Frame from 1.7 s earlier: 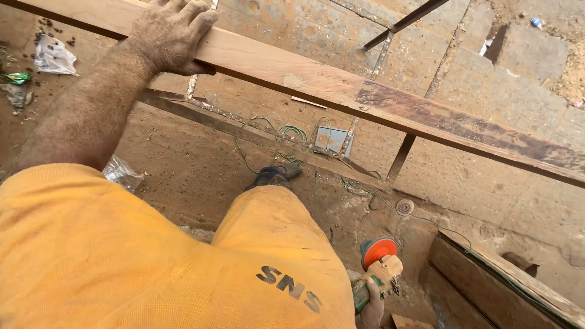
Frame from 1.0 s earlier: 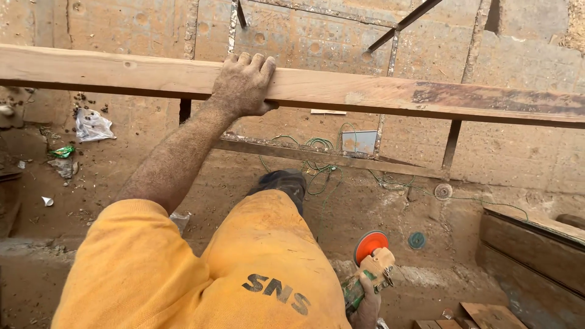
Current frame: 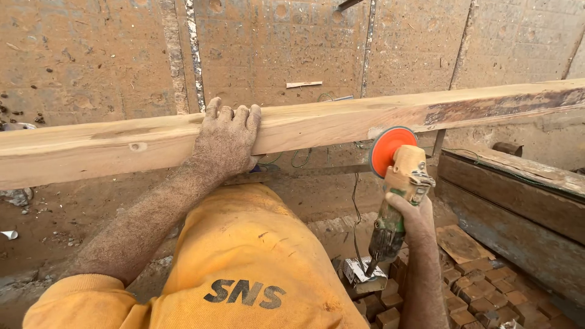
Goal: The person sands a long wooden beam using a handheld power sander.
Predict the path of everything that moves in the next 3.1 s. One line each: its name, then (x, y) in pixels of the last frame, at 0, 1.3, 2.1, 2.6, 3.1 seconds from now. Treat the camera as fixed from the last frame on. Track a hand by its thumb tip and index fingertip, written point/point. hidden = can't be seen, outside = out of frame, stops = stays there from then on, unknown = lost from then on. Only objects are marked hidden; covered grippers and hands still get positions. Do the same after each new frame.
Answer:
handheld power sander with orange disc: (402, 190) (389, 173) (412, 165) (400, 183) (427, 177)
long wooden plank: (338, 122) (341, 117) (348, 122) (369, 127) (397, 119)
left hand: (256, 158)/(253, 105) (258, 150)/(253, 106) (251, 156)/(250, 107) (258, 159)/(252, 115) (253, 161)/(244, 115)
right hand: (384, 198)/(392, 188) (374, 190)/(384, 181) (400, 174)/(408, 167) (385, 196)/(396, 185) (417, 185)/(414, 180)

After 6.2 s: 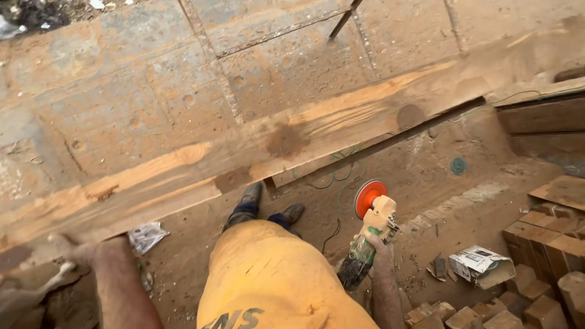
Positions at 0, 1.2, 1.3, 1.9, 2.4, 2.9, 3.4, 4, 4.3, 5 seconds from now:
handheld power sander with orange disc: (375, 228) hidden hidden (145, 239) (36, 282) (25, 289) (12, 292) (58, 261) outside (17, 277)
long wooden plank: (302, 135) (187, 173) (187, 172) (156, 191) stops
left hand: (50, 244)/(73, 226) (69, 244)/(89, 245) (65, 241)/(87, 244) (157, 263)/(170, 253) (40, 302)/(84, 271) (24, 316)/(72, 281) (2, 325)/(55, 285) (63, 278)/(103, 255) outside/(32, 294) (11, 303)/(58, 270)

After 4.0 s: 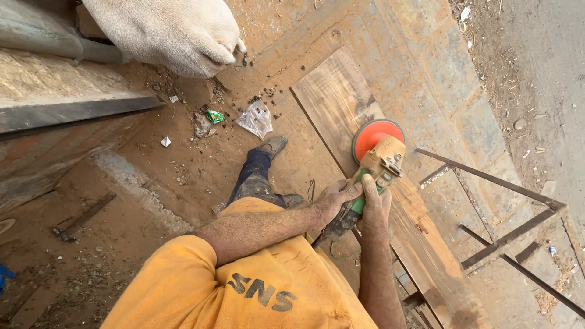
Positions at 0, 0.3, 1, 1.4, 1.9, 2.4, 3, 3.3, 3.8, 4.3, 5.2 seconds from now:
handheld power sander with orange disc: (373, 172) (336, 121) (367, 150) (368, 150) (370, 154) (362, 160) (366, 179) (335, 125) (344, 158) (397, 208) (365, 149)
left hand: (361, 182)/(360, 187) (324, 136)/(336, 147) (349, 157)/(359, 167) (351, 149)/(360, 163) (355, 158)/(365, 165) (340, 168)/(351, 176) (347, 185)/(355, 195) (320, 141)/(338, 151) (325, 171)/(337, 178) (379, 211)/(380, 225) (342, 159)/(351, 178)
right hand: (367, 176)/(361, 173) (334, 131)/(336, 126) (358, 153)/(357, 148) (359, 147)/(357, 146) (365, 156)/(362, 152) (353, 166)/(353, 160) (357, 183)/(357, 175) (327, 133)/(335, 128) (335, 168)/(338, 160) (392, 213)/(387, 205) (351, 156)/(359, 153)

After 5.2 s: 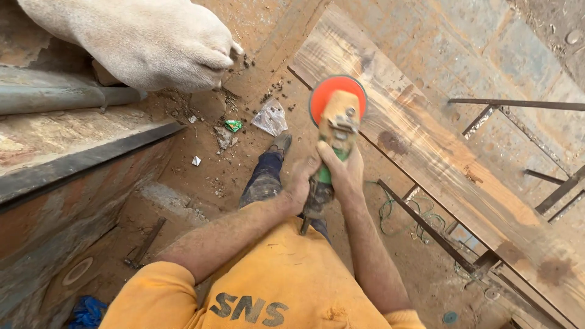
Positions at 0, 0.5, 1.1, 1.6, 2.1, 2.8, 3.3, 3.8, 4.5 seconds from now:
handheld power sander with orange disc: (335, 135) (344, 159) (357, 170) (359, 171) (379, 191) (410, 196) (355, 143) (431, 207) (369, 158)
left hand: (316, 151)/(334, 166) (328, 173)/(337, 179) (342, 182)/(349, 190) (346, 186)/(354, 199) (367, 193)/(368, 206) (401, 196)/(396, 213) (338, 154)/(352, 168) (414, 213)/(415, 225) (356, 171)/(370, 184)
right hand: (323, 146)/(334, 140) (335, 166)/(337, 166) (347, 177)/(348, 174) (351, 180)/(353, 179) (376, 188)/(372, 185) (413, 189)/(406, 187) (346, 147)/(351, 148) (422, 212)/(416, 211) (362, 165)/(366, 164)

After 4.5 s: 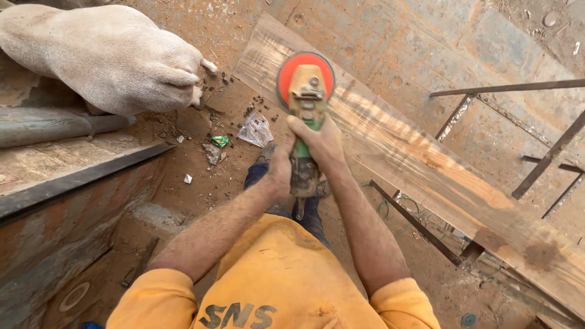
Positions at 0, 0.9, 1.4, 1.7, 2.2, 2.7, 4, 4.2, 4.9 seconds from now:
handheld power sander with orange disc: (308, 114) (407, 188) (310, 110) (360, 133) (425, 185) (324, 123) (376, 143) (421, 173) (317, 129)
left hand: (294, 131)/(318, 143) (396, 196)/(387, 210) (295, 126)/(319, 143) (338, 149)/(357, 161) (416, 184)/(415, 200) (313, 140)/(335, 153) (355, 158)/(368, 173) (402, 180)/(407, 194) (303, 148)/(320, 158)
right hand: (295, 122)/(312, 121) (404, 188)/(398, 185) (297, 118)/(308, 123) (342, 145)/(349, 144) (422, 181)/(416, 179) (314, 132)/(324, 132) (360, 150)/(366, 152) (406, 175)/(404, 176) (305, 141)/(317, 138)

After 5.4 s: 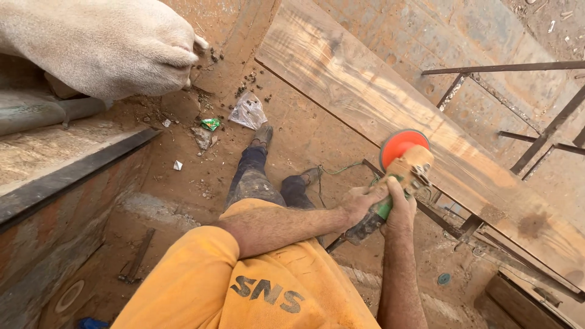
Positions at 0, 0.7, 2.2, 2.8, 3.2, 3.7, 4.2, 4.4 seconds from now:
handheld power sander with orange disc: (398, 183) (335, 139) (449, 232) (465, 242) (388, 190) (447, 219) (433, 214) (449, 228)
long wooden plank: (462, 169) (462, 169) (462, 169) (462, 169) (478, 189) (458, 168) (450, 158) (456, 164)
left hand: (383, 186)/(383, 201) (316, 153)/(332, 162) (435, 234)/(417, 243) (444, 245)/(427, 228) (344, 62)/(336, 44) (324, 49)/(314, 30) (322, 47)/(311, 33) (321, 48)/(310, 35)
right hand: (390, 178)/(385, 177) (321, 150)/(326, 148) (440, 231)/(433, 227) (465, 243)/(462, 233) (379, 190)/(386, 192) (441, 211)/(438, 214) (423, 209)/(425, 212) (444, 221)/(441, 226)

